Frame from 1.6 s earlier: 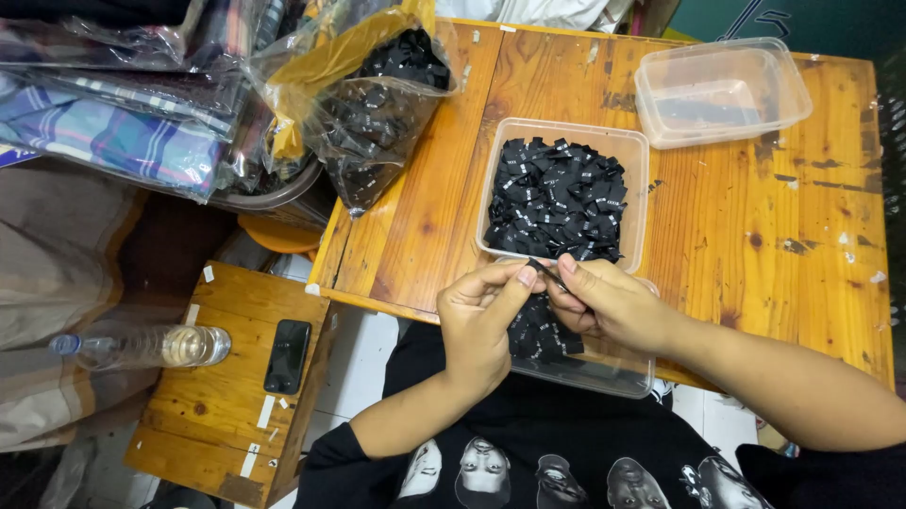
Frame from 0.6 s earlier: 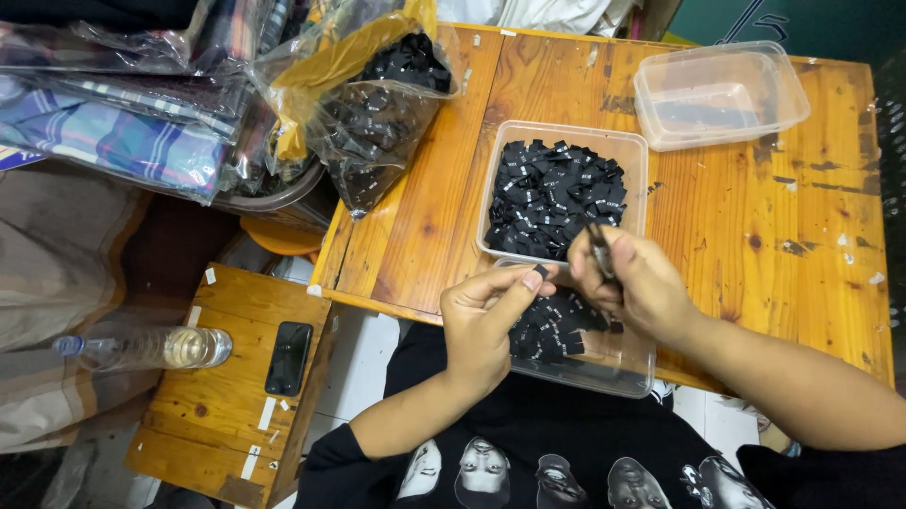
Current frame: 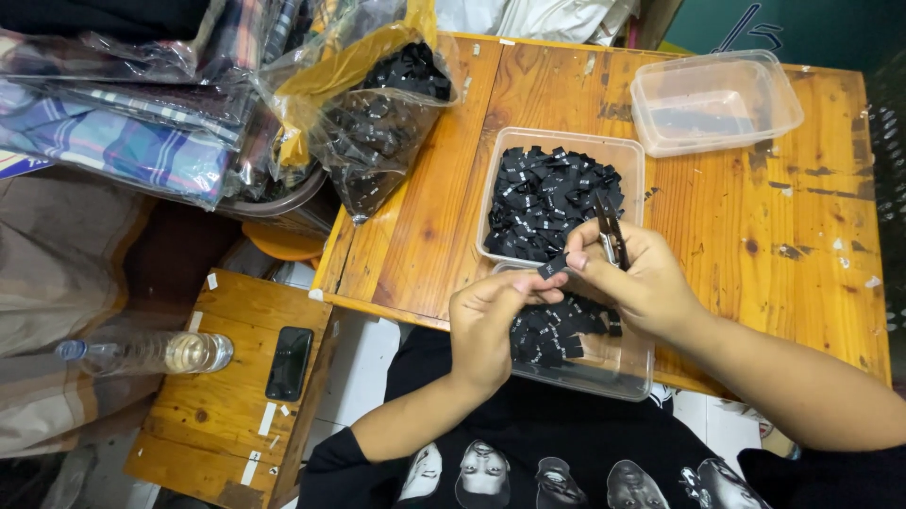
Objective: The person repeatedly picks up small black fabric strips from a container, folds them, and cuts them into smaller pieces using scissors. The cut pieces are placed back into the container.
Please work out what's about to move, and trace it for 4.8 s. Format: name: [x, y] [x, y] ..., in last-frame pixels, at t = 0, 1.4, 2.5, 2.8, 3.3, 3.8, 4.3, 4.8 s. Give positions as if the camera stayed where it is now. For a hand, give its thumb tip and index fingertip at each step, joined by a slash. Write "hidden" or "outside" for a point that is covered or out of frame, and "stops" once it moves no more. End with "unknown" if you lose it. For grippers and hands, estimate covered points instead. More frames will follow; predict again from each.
black thread snips: [612, 240] [605, 258] [600, 207] [596, 205] [596, 209] [594, 209] [595, 209] [600, 214]
left hand: [527, 278]/[549, 280] [455, 249]/[479, 259] [518, 216]/[512, 212] [518, 197]/[518, 202] [526, 201]/[518, 192] [522, 244]/[512, 241] [529, 198]/[524, 199] [554, 221]/[545, 221]
right hand: [567, 257]/[564, 254] [562, 264]/[554, 268] [580, 206]/[572, 200] [576, 208]/[570, 201] [578, 209]/[570, 204] [577, 210]/[569, 206] [576, 206]/[567, 197] [570, 213]/[563, 205]

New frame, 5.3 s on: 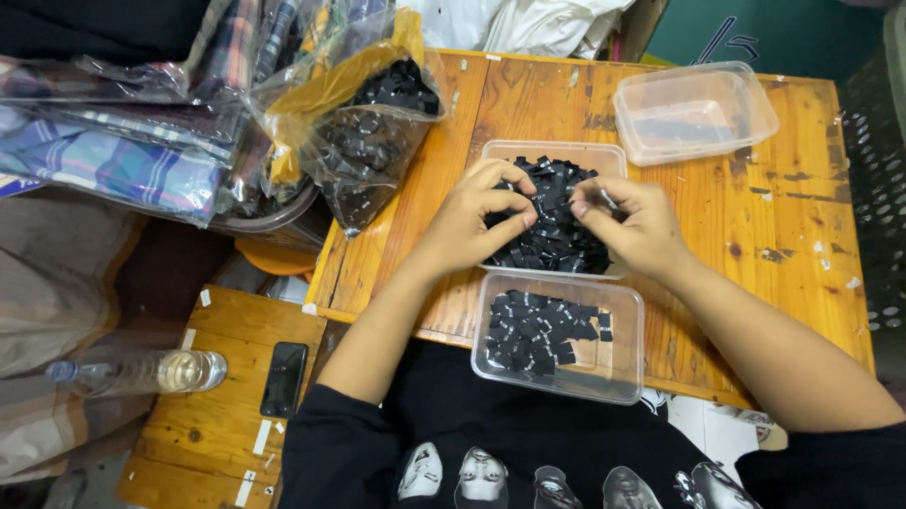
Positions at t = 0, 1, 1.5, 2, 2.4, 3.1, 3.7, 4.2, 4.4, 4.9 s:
black thread snips: [609, 202] [619, 197] [605, 202] [612, 206] [613, 245] [644, 326] [638, 322] [618, 318] [607, 323] [602, 325]
small black fabric label: hidden hidden hidden hidden hidden [579, 340] [583, 348] [574, 328] [570, 318] [575, 318]
left hand: [533, 218]/[530, 220] [485, 475]/[520, 496] [488, 461]/[515, 461] [563, 463]/[597, 452] [585, 380]/[602, 383] [580, 345]/[594, 345] [595, 365]/[597, 350] [576, 338]/[581, 330] [570, 326]/[575, 318] [574, 321]/[582, 319]
right hand: [579, 206]/[570, 201] [591, 209]/[582, 232] [584, 215]/[574, 237] [589, 217]/[580, 241] [625, 226]/[599, 251] [610, 343]/[593, 318] [592, 349]/[590, 339] [626, 304]/[587, 327] [610, 300]/[585, 345] [598, 305]/[613, 356]

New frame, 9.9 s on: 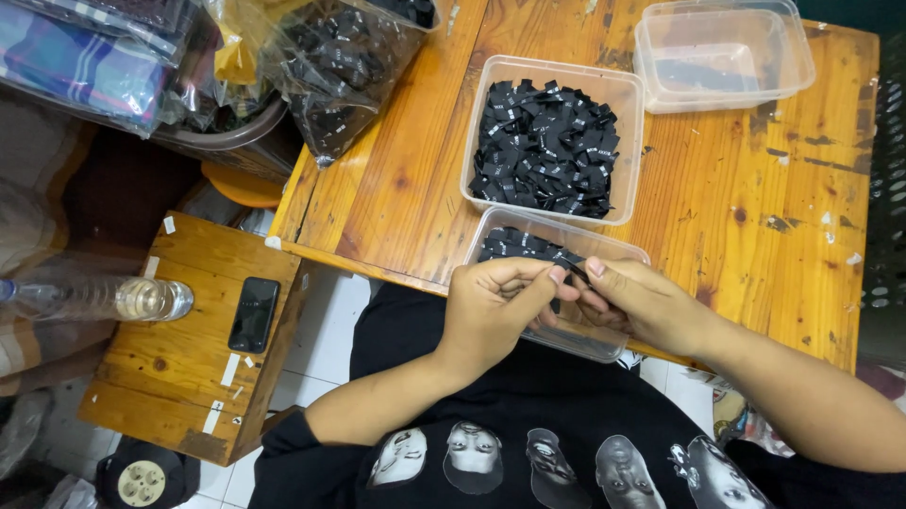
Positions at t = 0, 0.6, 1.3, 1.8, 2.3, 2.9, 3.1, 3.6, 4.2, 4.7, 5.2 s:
black thread snips: [585, 276] [584, 276] [583, 276] [601, 256] [627, 251] [621, 267] [617, 271] [618, 270] [625, 258] [625, 256] [589, 287]
left hand: [560, 273]/[573, 279] [562, 273]/[575, 279] [562, 276]/[573, 273] [566, 279]/[576, 274] [575, 293]/[574, 279] [561, 290]/[561, 280] [560, 285]/[562, 276] [575, 281]/[578, 267] [573, 293]/[576, 288] [572, 285]/[574, 284] [564, 283]/[569, 284]
right hand: [589, 254]/[601, 314] [587, 255]/[603, 314] [586, 256]/[601, 315] [609, 257]/[576, 283] [591, 264]/[583, 262] [579, 292]/[576, 282] [577, 292]/[572, 284] [572, 294]/[570, 282] [583, 282]/[579, 276] [587, 271]/[578, 276] [591, 262]/[578, 320]

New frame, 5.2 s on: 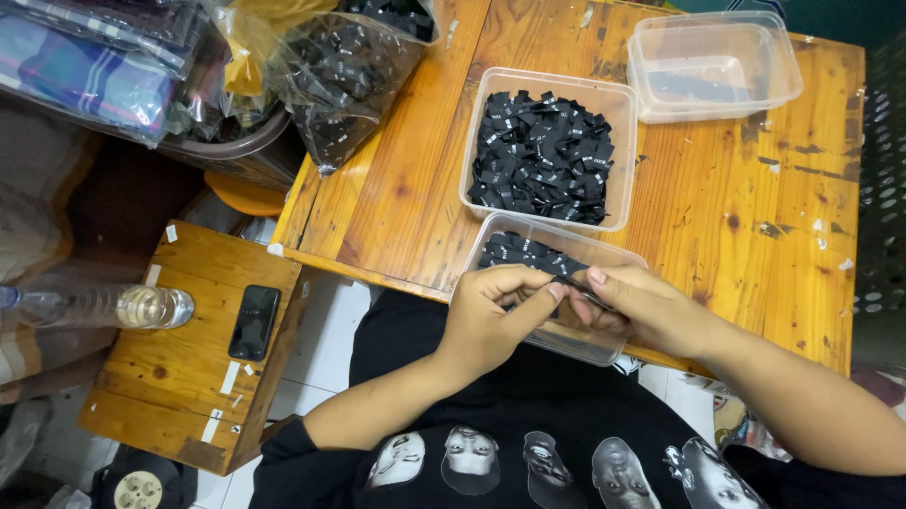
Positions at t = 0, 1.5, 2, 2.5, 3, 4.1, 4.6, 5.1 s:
black thread snips: [585, 291] [581, 291] [580, 291] [581, 291] [581, 291] [605, 284] [604, 284] [618, 279]
left hand: [560, 287]/[565, 288] [563, 290]/[564, 299] [563, 290]/[564, 299] [563, 290]/[565, 299] [565, 291]/[566, 300] [548, 270]/[562, 262] [519, 240]/[531, 241] [492, 168]/[490, 163]
right hand: [586, 267]/[574, 324] [583, 269]/[597, 326] [582, 271]/[597, 328] [583, 270]/[598, 327] [582, 271]/[598, 326] [599, 253]/[605, 311] [600, 258]/[602, 315] [625, 256]/[612, 312]

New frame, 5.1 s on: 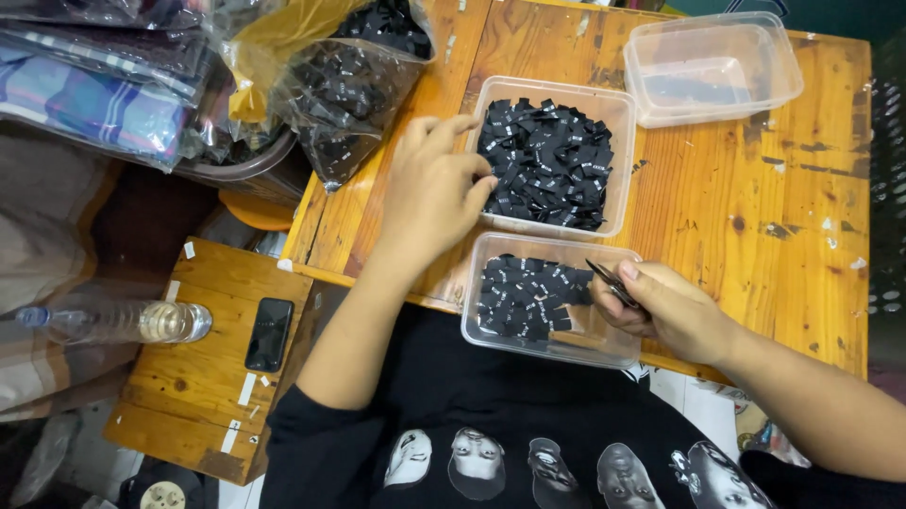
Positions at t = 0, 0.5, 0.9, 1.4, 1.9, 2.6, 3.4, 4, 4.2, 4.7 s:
black thread snips: [616, 286] [609, 290] [650, 258] [655, 269] [654, 257] [660, 244] [652, 244] [653, 242] [648, 254] [634, 264]
small black fabric label: hidden hidden [550, 232] [593, 286] [597, 277] [597, 273] [595, 268] [591, 270] [591, 270] [583, 268]
left hand: [488, 180]/[486, 176] [487, 179]/[480, 176] [544, 244]/[543, 245] [588, 294]/[584, 294] [595, 292]/[595, 289] [572, 269]/[582, 276] [586, 283]/[587, 276] [581, 281]/[580, 276] [581, 282]/[580, 278] [581, 278]/[583, 269]
right hand: [622, 263]/[612, 319] [619, 264]/[609, 322] [636, 260]/[590, 273] [601, 286]/[597, 277] [607, 267]/[602, 266] [618, 257]/[615, 268] [612, 251]/[605, 261] [621, 248]/[603, 255] [605, 270]/[598, 263] [645, 239]/[595, 275]

